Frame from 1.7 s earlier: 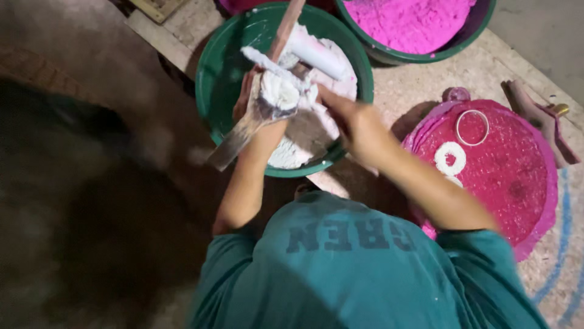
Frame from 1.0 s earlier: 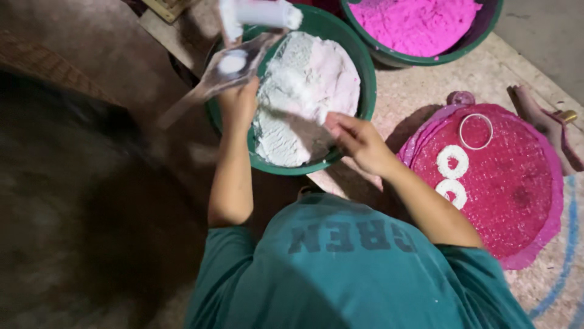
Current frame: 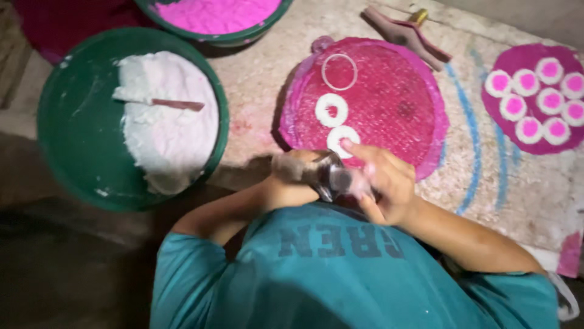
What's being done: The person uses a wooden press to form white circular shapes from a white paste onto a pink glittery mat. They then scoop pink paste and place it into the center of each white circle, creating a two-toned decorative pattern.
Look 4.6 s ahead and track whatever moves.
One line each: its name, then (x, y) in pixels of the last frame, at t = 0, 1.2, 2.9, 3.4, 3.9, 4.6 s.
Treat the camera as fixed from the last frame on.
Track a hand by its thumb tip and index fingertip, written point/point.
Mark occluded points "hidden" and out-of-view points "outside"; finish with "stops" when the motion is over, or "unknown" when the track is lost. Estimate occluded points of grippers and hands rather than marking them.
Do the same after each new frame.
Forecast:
wooden press with brass barrel: (330, 176) (455, 133) (374, 122) (373, 118) (362, 120) (443, 125)
thin white ring mold: (339, 71) (339, 71) (339, 71) (339, 71) (341, 97) (344, 129)
round pink glittery mat: (365, 110) (380, 122) (401, 92) stops
left hand: (331, 202)/(345, 180) (322, 150)/(286, 119) (302, 75)/(317, 72) unknown
right hand: (350, 189)/(359, 158) (443, 187)/(432, 150) (412, 129)/(398, 160) (401, 127)/(405, 153) (392, 130)/(390, 159) (495, 153)/(439, 148)

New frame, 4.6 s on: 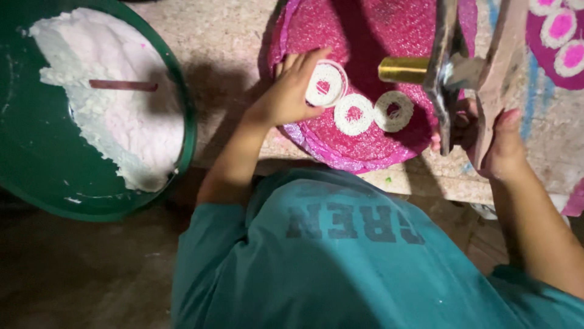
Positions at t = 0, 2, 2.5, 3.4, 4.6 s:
wooden press with brass barrel: (458, 71) (345, 20) (471, 18) (506, 104) (349, 62)
thin white ring mold: (327, 83) (327, 45) (331, 40) (314, 59) (314, 59)
round pink glittery mat: (372, 75) (372, 75) (372, 75) (381, 59) (350, 60)
left hand: (324, 111)/(330, 44) outside (339, 67)/outside (281, 26)/(283, 11) outside
right hand: (523, 116)/(450, 101) (379, 28)/(384, 59) (514, 50)/(465, 69) (518, 151)/(470, 126) (387, 63)/(378, 101)

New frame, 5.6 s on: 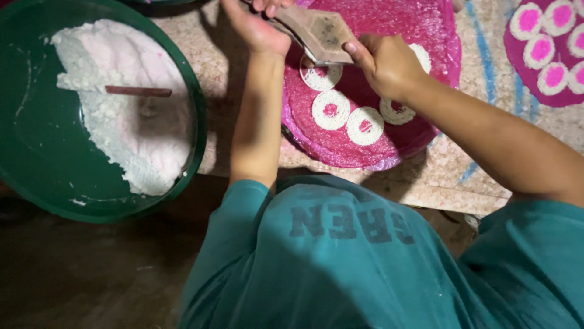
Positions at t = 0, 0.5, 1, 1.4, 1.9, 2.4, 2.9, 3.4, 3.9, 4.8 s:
wooden press with brass barrel: (323, 37) (366, 29) (432, 61) (480, 84) (326, 245) (183, 306) outside (6, 180) outside outside
wooden-handled knife: (119, 90) (119, 90) (119, 90) (119, 90) (119, 90) (119, 90) (119, 90) (30, 56) outside (30, 39)
thin white ring mold: (320, 70) (320, 70) (312, 64) (352, 60) (335, 55) stops
left hand: outside/(250, 5) outside (326, 81)/(299, 28) (361, 85)/(353, 13) (380, 292)/(388, 264) (155, 301)/(175, 277) (40, 212)/(64, 201) (44, 197)/(25, 179) (35, 203)/(25, 192) (38, 171)/(23, 160)
right hand: (348, 43)/(357, 55) (404, 33)/(412, 60) (463, 85)/(428, 95) (499, 122)/(454, 112) (375, 246)/(400, 193) (257, 316)/(270, 274) outside (72, 59)/(41, 45) outside (58, 75)/(4, 47)

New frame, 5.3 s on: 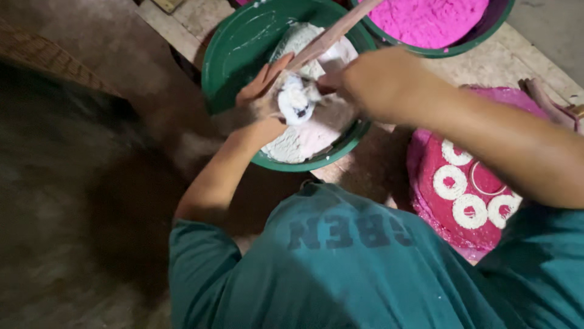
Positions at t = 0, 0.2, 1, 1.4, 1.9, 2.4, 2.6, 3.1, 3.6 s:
wooden press with brass barrel: (285, 96) (280, 117) (268, 71) (273, 74) (282, 93) (212, 75) (338, 117) (410, 173) (498, 201)
wooden-handled knife: (324, 84) (307, 121) (309, 96) (321, 94) (314, 93) (286, 97) (287, 108) stops
left hand: (298, 94)/(288, 56) (295, 115)/(290, 80) (281, 72)/(268, 43) (287, 72)/(274, 38) (293, 91)/(264, 45) (242, 104)/(242, 90) (325, 149)/(339, 133) (406, 192)/(408, 176) (486, 210)/(497, 199)
right hand: (347, 95)/(335, 88) (319, 139)/(319, 125) (324, 112)/(315, 91) (334, 107)/(328, 88) (332, 107)/(319, 86) (316, 94)/(301, 52) (434, 58)/(386, 22) (462, 206)/(477, 183) (539, 251)/(490, 223)

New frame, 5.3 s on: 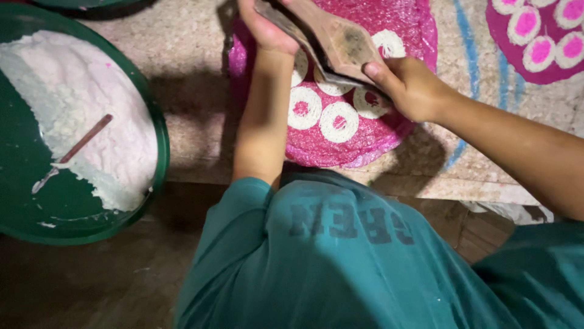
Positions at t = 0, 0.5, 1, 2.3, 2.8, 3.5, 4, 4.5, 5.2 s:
wooden press with brass barrel: (339, 50) (440, 33) (484, 60) (416, 69) (295, 68) (283, 47) (283, 66) (408, 48) (470, 93)
thin white ring mold: (334, 77) (334, 77) (335, 49) (265, 89) (265, 89) (265, 89) (265, 89) (267, 88) (289, 31)
round pink glittery mat: (336, 73) (336, 73) (336, 73) (312, 71) stops
right hand: (370, 65)/(373, 85) (482, 58)/(454, 86) (526, 115)/(464, 102) (456, 115)/(405, 108) (333, 67)/(346, 96) (313, 57)/(333, 62) (313, 67)/(332, 80) (444, 80)/(411, 95) (469, 147)/(439, 142)

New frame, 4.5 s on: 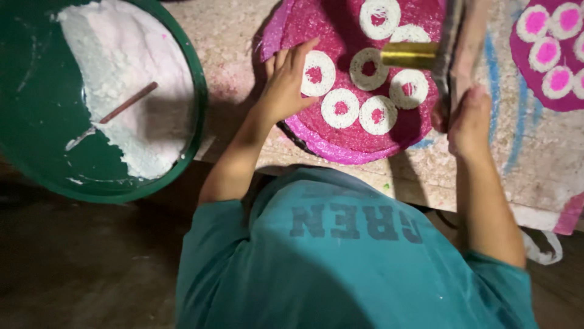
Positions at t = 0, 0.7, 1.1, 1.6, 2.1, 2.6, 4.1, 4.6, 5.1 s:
wooden press with brass barrel: (452, 57) (504, 106) (317, 204) (194, 257) outside (6, 191) (44, 163) (30, 168) (31, 167)
wooden-handled knife: (112, 115) (112, 115) (112, 115) (112, 115) (112, 115) (47, 106) (64, 159) (68, 152) (34, 164)
thin white ring mold: (315, 73) (344, 20) (333, 14) stops
left hand: (319, 102)/(313, 39) (354, 54)/outside (360, 225)/(379, 205) (169, 226)/(167, 204) (28, 209)/(39, 197) (28, 178)/(22, 174) (79, 157)/(48, 142) (53, 147)/(8, 132) (50, 151)/outside
right hand: (483, 90)/(445, 103) (499, 155)/(466, 151) (368, 223)/(394, 177) (249, 283)/(260, 241) outside (58, 122)/(57, 113) (88, 181)/(45, 168) (89, 171)/(60, 152) (35, 180)/(10, 166)

